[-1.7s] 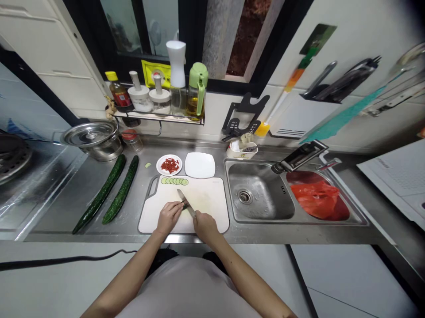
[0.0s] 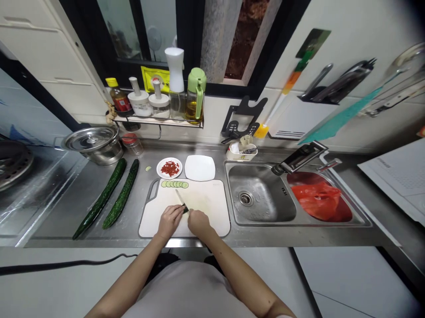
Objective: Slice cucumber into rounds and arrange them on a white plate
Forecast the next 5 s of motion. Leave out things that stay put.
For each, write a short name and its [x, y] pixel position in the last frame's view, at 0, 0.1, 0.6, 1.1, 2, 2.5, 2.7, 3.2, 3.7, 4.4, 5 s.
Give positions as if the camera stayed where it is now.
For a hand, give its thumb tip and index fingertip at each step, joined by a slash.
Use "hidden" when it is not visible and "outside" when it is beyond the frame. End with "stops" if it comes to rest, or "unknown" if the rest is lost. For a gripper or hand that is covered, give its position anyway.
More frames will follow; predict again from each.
kitchen knife with black handle: [185, 205] [186, 207] [187, 208] [185, 206] [183, 203] [190, 215] [187, 210] [189, 206] [199, 209] [206, 215] [212, 215]
round cucumber slice: hidden hidden hidden hidden hidden hidden hidden hidden hidden [196, 197] [189, 185]
left hand: [181, 212]/[185, 207] [182, 212]/[185, 207] [181, 212]/[186, 207] [182, 212]/[186, 207] [182, 212]/[186, 208] [181, 212]/[185, 208] [182, 212]/[185, 208] [182, 212]/[184, 208] [183, 204]/[182, 200] [193, 196]/[193, 198] [187, 182]/[187, 185]
right hand: [192, 217]/[190, 215] [193, 219]/[192, 218] [194, 220]/[192, 219] [191, 216]/[189, 215] [189, 213]/[187, 211] [198, 226]/[195, 225] [194, 222]/[192, 219] [197, 214]/[195, 214] [207, 216]/[204, 211] [212, 220]/[210, 210] [220, 223]/[218, 215]

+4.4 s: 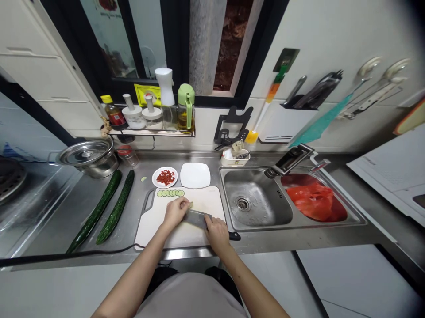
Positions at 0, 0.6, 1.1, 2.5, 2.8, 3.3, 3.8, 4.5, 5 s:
kitchen knife with black handle: [202, 222] [208, 221] [208, 220] [203, 211] [204, 210] [208, 212] [211, 213] [194, 222] [194, 224]
short dark green cucumber piece: [176, 219] [177, 219] [177, 219] [149, 192] [150, 193] [149, 197] stops
round cucumber slice: [191, 204] [185, 192] [185, 193] [184, 192] [184, 192] [184, 192] [185, 192] [174, 211] [174, 211]
left hand: [188, 204]/[188, 205] [182, 190]/[182, 192] [182, 189]/[182, 191] [153, 193]/[147, 191] [154, 195]/[146, 190] [180, 193]/[179, 188] [182, 193]/[184, 191] [169, 210]/[171, 207] [167, 210]/[170, 207]
right hand: [208, 227]/[206, 216] [216, 229]/[214, 221] [216, 228]/[214, 219] [210, 218]/[209, 217] [210, 218]/[209, 216] [214, 219]/[213, 217] [217, 222]/[215, 219] [203, 228]/[204, 230] [204, 229]/[203, 231]

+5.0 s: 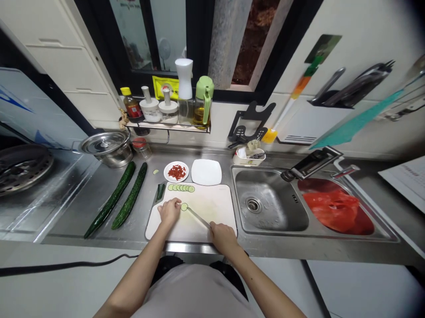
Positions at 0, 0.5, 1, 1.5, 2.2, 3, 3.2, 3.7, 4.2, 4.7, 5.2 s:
round cucumber slice: [184, 207] [184, 207] [183, 207] [184, 208] [184, 207] [184, 207] [185, 207] [185, 207] [185, 207] [182, 203] [170, 195]
left hand: [178, 205]/[181, 203] [178, 205]/[181, 203] [178, 204]/[180, 203] [181, 208]/[181, 205] [179, 207]/[182, 203] [180, 208]/[182, 204] [180, 208]/[182, 205] [180, 208]/[182, 205] [180, 209]/[182, 204] [180, 201]/[179, 201] [167, 194]/[169, 195]
right hand: [214, 228]/[213, 230] [214, 225]/[212, 226] [212, 224]/[208, 223] [214, 226]/[210, 226] [214, 227]/[209, 226] [212, 227]/[207, 226] [210, 226]/[206, 225] [210, 226]/[205, 224] [211, 226]/[208, 226] [217, 227]/[218, 230] [215, 226]/[215, 229]

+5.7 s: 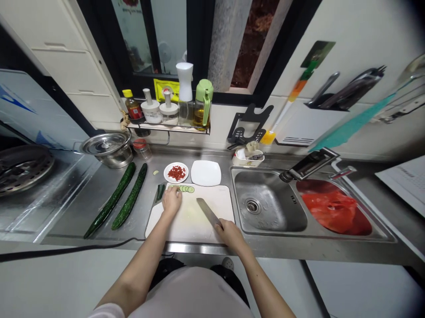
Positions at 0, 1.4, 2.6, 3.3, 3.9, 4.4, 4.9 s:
kitchen knife with black handle: [212, 216] [214, 224] [202, 225] [199, 222] [200, 222] stops
round cucumber slice: [191, 190] [187, 210] stops
left hand: [179, 192]/[179, 189] [187, 204]/[191, 204] [184, 211]/[185, 205] stops
right hand: [217, 225]/[217, 228] [220, 233]/[221, 235] [214, 237]/[210, 235] [211, 231]/[206, 229] [211, 231]/[207, 230] [211, 231]/[207, 231] [212, 235]/[209, 234]

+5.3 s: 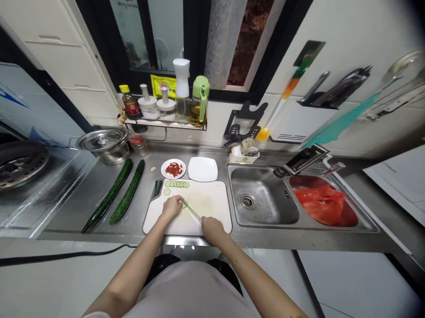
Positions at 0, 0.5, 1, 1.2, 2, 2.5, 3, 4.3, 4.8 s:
kitchen knife with black handle: [196, 216] [195, 213] [202, 215] [208, 214] [209, 213] [206, 212] [206, 211] [210, 214] [204, 218]
round cucumber slice: [184, 204] [184, 203] [184, 205] [183, 205] [181, 203] [168, 194] stops
round cucumber slice: [186, 185] [186, 185] [186, 185] [186, 185] [186, 185] [186, 185] [186, 185] [188, 196] [185, 205]
left hand: [180, 203]/[183, 201] [179, 204]/[183, 201] [180, 205]/[182, 201] [182, 204]/[182, 203] [179, 200]/[179, 201] [165, 192]/[165, 193] [164, 191]/[165, 191] [185, 195]/[185, 193] [182, 204]/[183, 201]
right hand: [207, 225]/[204, 224] [209, 223]/[204, 221] [211, 221]/[210, 222] [216, 222]/[216, 224] [216, 220]/[216, 224] [214, 219]/[214, 222] [213, 219]/[214, 223] [217, 222]/[217, 226] [212, 225]/[212, 228]

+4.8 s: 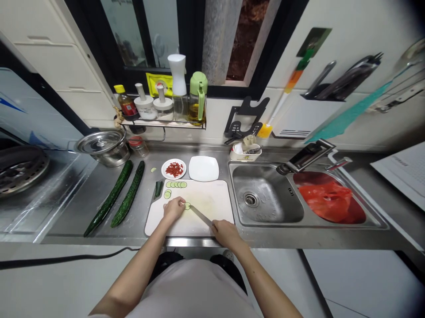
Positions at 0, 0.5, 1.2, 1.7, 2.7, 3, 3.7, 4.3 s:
kitchen knife with black handle: [205, 219] [204, 219] [202, 217] [201, 218] [201, 216] [201, 214] [210, 215] [214, 215]

